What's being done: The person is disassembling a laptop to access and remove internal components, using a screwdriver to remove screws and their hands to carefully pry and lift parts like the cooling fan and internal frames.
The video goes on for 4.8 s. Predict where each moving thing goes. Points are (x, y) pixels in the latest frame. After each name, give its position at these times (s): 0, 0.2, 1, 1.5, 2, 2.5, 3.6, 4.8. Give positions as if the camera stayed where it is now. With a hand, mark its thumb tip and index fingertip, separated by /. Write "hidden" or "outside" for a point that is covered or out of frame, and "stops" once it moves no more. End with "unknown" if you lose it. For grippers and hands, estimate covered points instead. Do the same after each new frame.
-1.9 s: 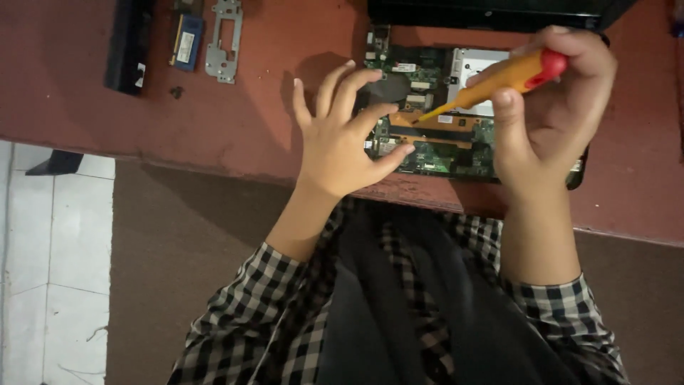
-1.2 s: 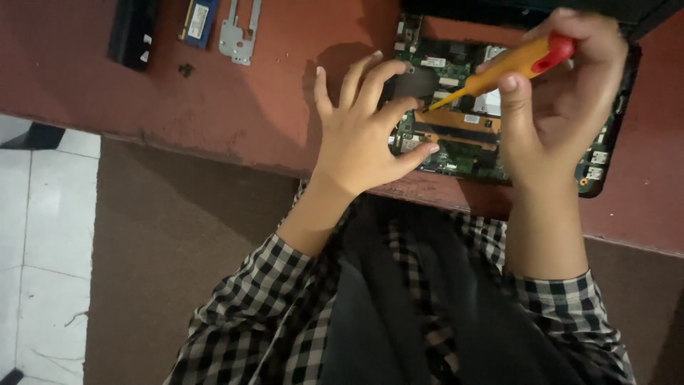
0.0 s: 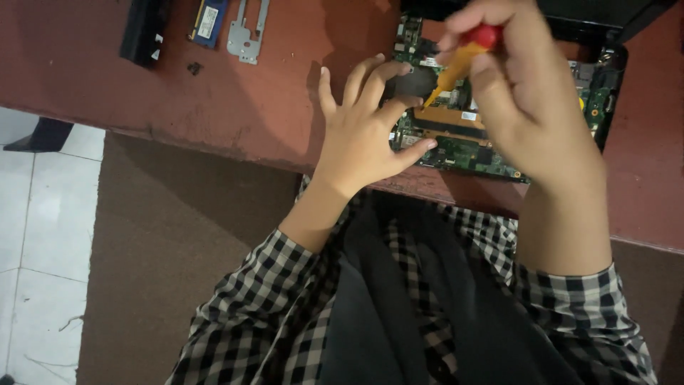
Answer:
yellow screwdriver with red cap: (460, 63) (460, 69) (470, 62) (470, 59) (469, 57) (473, 57) (465, 61) (469, 63)
left hand: (432, 139)/(412, 109) (432, 140)/(414, 107) (434, 157)/(414, 109) (435, 156)/(412, 108) (435, 157)/(413, 107) (434, 156)/(415, 106) (441, 172)/(417, 103) (434, 138)/(414, 105)
right hand: (482, 52)/(455, 25) (465, 50)/(468, 42) (505, 46)/(472, 27) (510, 46)/(475, 26) (505, 46)/(481, 20) (507, 54)/(483, 26) (484, 55)/(472, 23) (495, 57)/(478, 30)

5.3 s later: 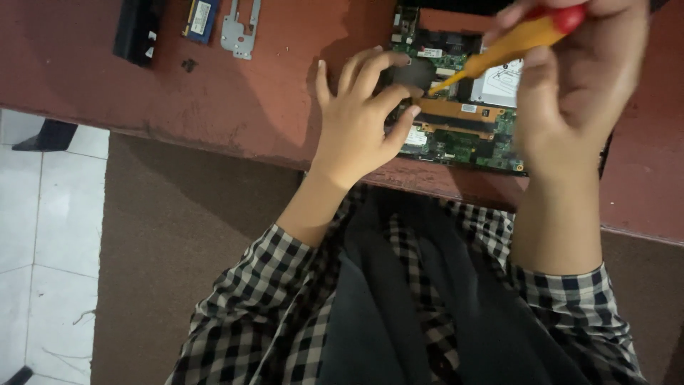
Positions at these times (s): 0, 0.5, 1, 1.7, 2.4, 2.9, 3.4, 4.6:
yellow screwdriver with red cap: (511, 47) (482, 52) (480, 47) (458, 62) (459, 47) (467, 47) (475, 53) (588, 79)
left hand: (415, 105)/(411, 101) (419, 113)/(411, 105) (419, 114)/(412, 107) (417, 112)/(414, 102) (418, 112)/(413, 101) (419, 112)/(411, 103) (418, 112)/(413, 100) (285, 46)/(281, 51)
right hand: (545, 47)/(554, 16) (510, 44)/(512, 8) (508, 42)/(509, 7) (479, 66)/(466, 38) (487, 37)/outside (506, 38)/(494, 11) (492, 40)/(506, 43) (631, 67)/(651, 37)

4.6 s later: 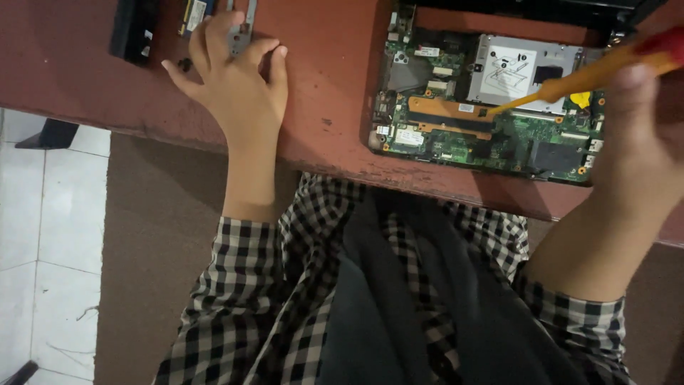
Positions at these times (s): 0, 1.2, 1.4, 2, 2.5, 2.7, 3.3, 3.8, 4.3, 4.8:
yellow screwdriver with red cap: (588, 78) (488, 87) (495, 84) (497, 89) (495, 92) (498, 82) (494, 90) (491, 92) (505, 86) (520, 82)
left hand: (283, 44)/(279, 49) (422, 103)/(405, 77) (434, 144)/(424, 100) (432, 146)/(426, 99) (432, 146)/(424, 100) (433, 145)/(421, 102) (437, 138)/(426, 129) (436, 139)/(427, 130) (436, 139)/(427, 126) (439, 131)/(422, 122)
right hand: (631, 66)/(653, 35) (458, 105)/(516, 44) (504, 93)/(501, 54) (543, 83)/(512, 61) (510, 87)/(513, 67) (537, 70)/(530, 27) (507, 74)/(514, 60) (495, 81)/(513, 63) (505, 84)/(529, 44) (540, 72)/(572, 39)

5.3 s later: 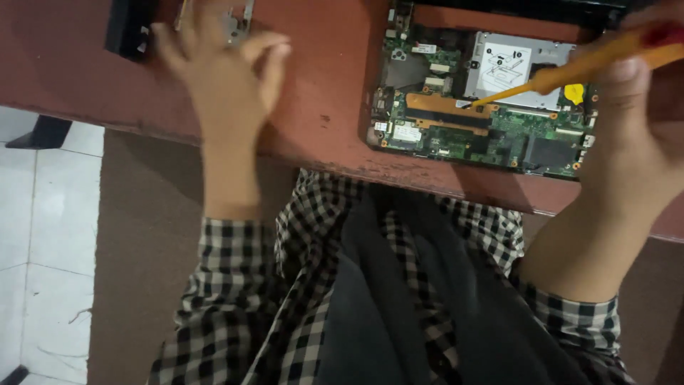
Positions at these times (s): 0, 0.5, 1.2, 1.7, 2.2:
yellow screwdriver with red cap: (582, 66) (588, 74) (527, 60) (515, 56) (514, 56)
tiny silver screw: (346, 83) (271, 49) stops
left hand: (282, 38)/(282, 42) (274, 42)/(270, 45) (423, 117)/(419, 83) (422, 117)/(413, 96) (422, 116)/(413, 97)
right hand: (621, 62)/(631, 37) (625, 75)/(665, 39) (550, 60)/(593, 11) (535, 52)/(563, 16) (534, 53)/(563, 13)

